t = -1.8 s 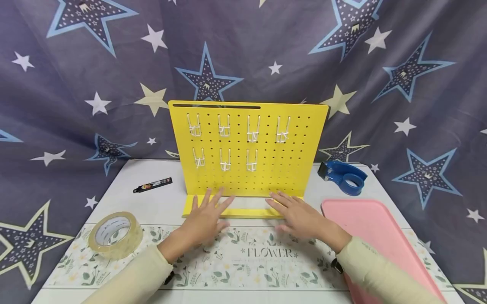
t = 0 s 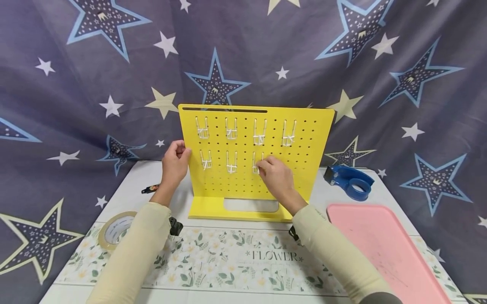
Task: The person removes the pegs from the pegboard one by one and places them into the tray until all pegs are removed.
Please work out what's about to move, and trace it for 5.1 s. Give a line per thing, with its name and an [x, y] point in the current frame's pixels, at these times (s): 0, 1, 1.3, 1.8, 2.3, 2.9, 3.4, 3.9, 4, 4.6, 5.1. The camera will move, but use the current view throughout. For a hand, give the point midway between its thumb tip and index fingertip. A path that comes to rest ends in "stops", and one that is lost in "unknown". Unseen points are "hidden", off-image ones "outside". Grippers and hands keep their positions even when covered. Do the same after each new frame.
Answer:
white wire peg hook: [257, 164] [266, 168] [282, 175] [317, 191] [340, 209] [341, 217] stops
right hand: [253, 166] [261, 172] [277, 179] [313, 194] [334, 208] [334, 217] [334, 218] [342, 209] [343, 205] [322, 188] [277, 175]

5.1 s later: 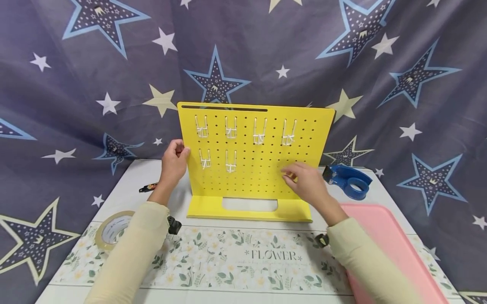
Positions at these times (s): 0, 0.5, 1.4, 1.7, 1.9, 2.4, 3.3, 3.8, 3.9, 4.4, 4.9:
white wire peg hook: [231, 162] [231, 162] [231, 162] [231, 162] [230, 162] [238, 164] [290, 168] [316, 174] [321, 177] [349, 187] [355, 208]
right hand: [277, 174] [242, 168] [225, 165] [225, 165] [225, 165] [232, 165] [283, 171] [310, 177] [316, 179] [344, 189] [348, 208]

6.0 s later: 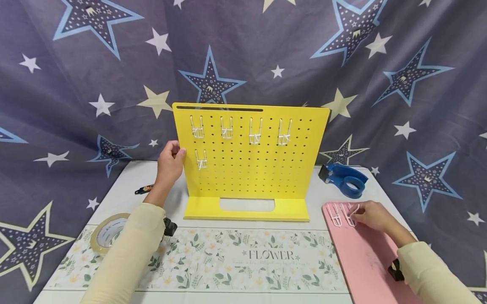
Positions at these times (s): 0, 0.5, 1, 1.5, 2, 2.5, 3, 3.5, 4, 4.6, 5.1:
right hand: [345, 216] [353, 206] [339, 186] [298, 178] [254, 172] [224, 168] [203, 163] [197, 161] [197, 160] [196, 161] [200, 164]

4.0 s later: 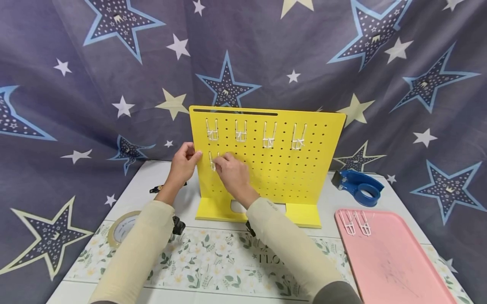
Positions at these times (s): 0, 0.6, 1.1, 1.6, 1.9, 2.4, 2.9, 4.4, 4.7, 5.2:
white wire peg hook: [213, 162] [214, 162] [218, 165] [232, 169] [243, 172] [262, 179] [283, 182] [381, 203] [386, 213] [377, 223]
right hand: [210, 161] [210, 163] [214, 165] [228, 171] [239, 175] [257, 181] [278, 184] [377, 204] [378, 214] [370, 223]

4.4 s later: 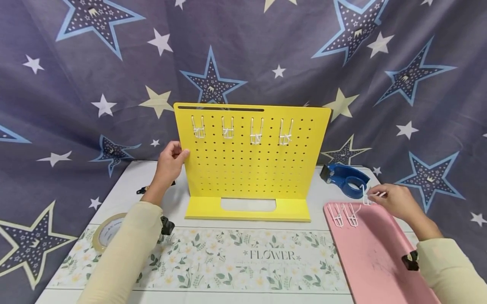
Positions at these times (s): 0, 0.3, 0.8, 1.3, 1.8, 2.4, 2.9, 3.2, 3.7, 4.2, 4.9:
white wire peg hook: [367, 195] [371, 204] [364, 215] stops
right hand: [363, 195] [365, 205] [357, 214] [359, 214] [368, 206] [346, 170] [310, 146] [293, 140] [282, 136] stops

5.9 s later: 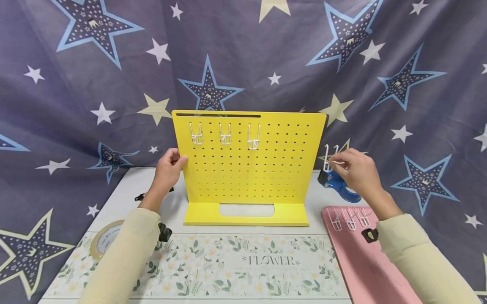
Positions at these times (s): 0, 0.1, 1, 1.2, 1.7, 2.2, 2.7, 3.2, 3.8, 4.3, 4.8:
white wire peg hook: [330, 159] [337, 163] [380, 199] [379, 209] [379, 220] stops
right hand: [324, 163] [331, 167] [374, 202] [373, 210] [372, 220] [373, 221] [380, 215] [375, 193] [341, 174] [305, 158] [277, 148]

